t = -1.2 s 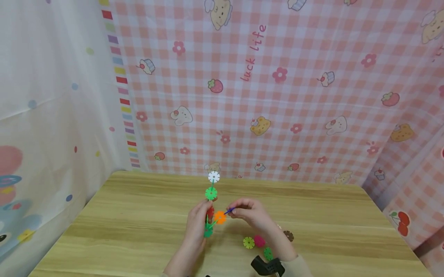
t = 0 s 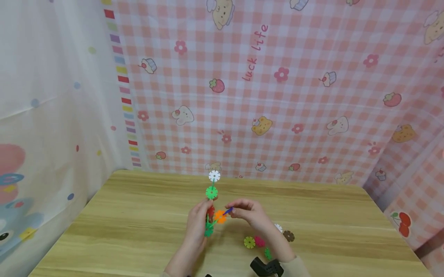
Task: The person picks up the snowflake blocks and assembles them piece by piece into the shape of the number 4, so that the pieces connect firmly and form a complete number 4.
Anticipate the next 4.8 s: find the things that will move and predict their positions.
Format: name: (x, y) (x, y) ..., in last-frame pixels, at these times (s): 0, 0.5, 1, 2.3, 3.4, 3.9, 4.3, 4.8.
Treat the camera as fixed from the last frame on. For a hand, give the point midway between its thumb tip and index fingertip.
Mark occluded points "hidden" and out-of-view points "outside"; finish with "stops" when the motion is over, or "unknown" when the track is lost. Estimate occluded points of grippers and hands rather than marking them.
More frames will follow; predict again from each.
white snowflake block: (278, 229) (278, 229) (278, 229) (278, 227) (241, 204) (237, 205) stops
right hand: (229, 205) (251, 200) (270, 221) (273, 224) (238, 200) (235, 201) (235, 200) (233, 203)

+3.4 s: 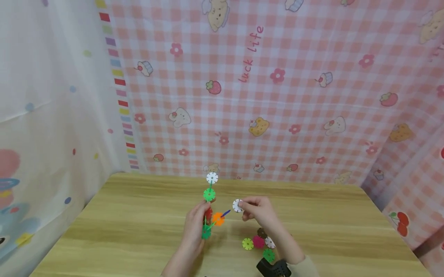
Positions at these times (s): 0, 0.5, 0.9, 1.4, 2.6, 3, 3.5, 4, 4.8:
right hand: (236, 201) (232, 202) (233, 201) (231, 204) (228, 204) (230, 202) (252, 203) (281, 218) (280, 233)

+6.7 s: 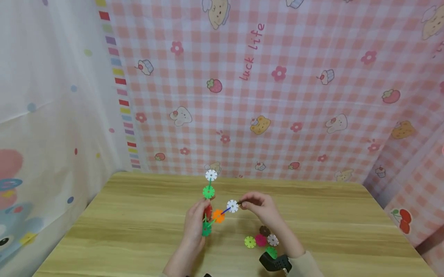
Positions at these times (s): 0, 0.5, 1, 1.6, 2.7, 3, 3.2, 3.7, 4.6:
left hand: (213, 197) (212, 199) (211, 203) (210, 196) (220, 204) (220, 205) (222, 206) (220, 203) (219, 203)
right hand: (239, 199) (238, 201) (237, 203) (238, 202) (240, 200) (240, 201) (240, 201) (240, 200) (260, 219)

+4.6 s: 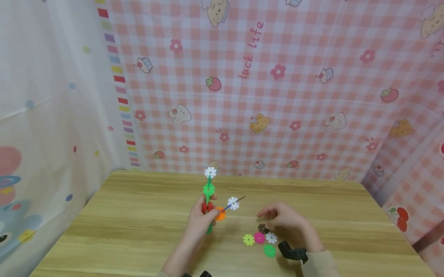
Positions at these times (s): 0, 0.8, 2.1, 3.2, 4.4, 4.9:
blue snowflake block: (226, 208) (226, 208) (227, 209) (228, 209) (231, 213) (232, 216)
white snowflake block: (233, 203) (233, 203) (234, 204) (235, 205) (237, 209) (239, 213)
brown snowflake block: (241, 199) (240, 199) (242, 199) (242, 200) (245, 206) (246, 210)
brown snowflake block: (264, 229) (262, 220) (255, 197) (252, 197) (253, 203) (254, 208)
right hand: (258, 217) (257, 216) (251, 193) (248, 193) (249, 199) (244, 203)

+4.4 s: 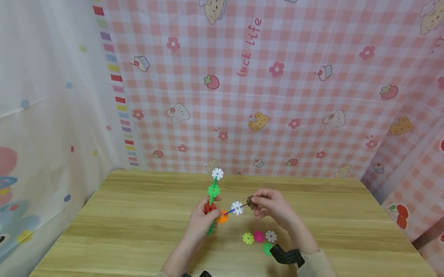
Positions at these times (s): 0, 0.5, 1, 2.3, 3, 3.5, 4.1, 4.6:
right hand: (248, 198) (244, 202) (239, 209) (239, 203) (258, 200) (267, 226) (267, 231) (270, 235)

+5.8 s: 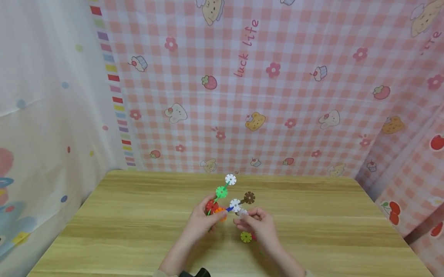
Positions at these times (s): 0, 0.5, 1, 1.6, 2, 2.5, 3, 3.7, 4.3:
blue snowflake block: (229, 209) (229, 210) (230, 211) (231, 212) (231, 213) (232, 214) (233, 218) (231, 212) (231, 213)
white snowflake block: (235, 205) (235, 205) (236, 207) (237, 209) (236, 209) (237, 211) (240, 215) (238, 208) (237, 208)
brown snowflake block: (242, 202) (242, 201) (243, 202) (243, 203) (243, 205) (245, 208) (247, 214) (245, 205) (244, 205)
brown snowflake block: (249, 198) (249, 196) (249, 198) (248, 199) (250, 200) (252, 205) (256, 211) (252, 201) (251, 201)
white snowflake block: (243, 213) (243, 211) (245, 212) (247, 212) (246, 213) (247, 216) (250, 222) (245, 218) (245, 217)
right hand: (241, 212) (241, 211) (242, 210) (243, 211) (242, 212) (243, 215) (247, 223) (244, 221) (242, 220)

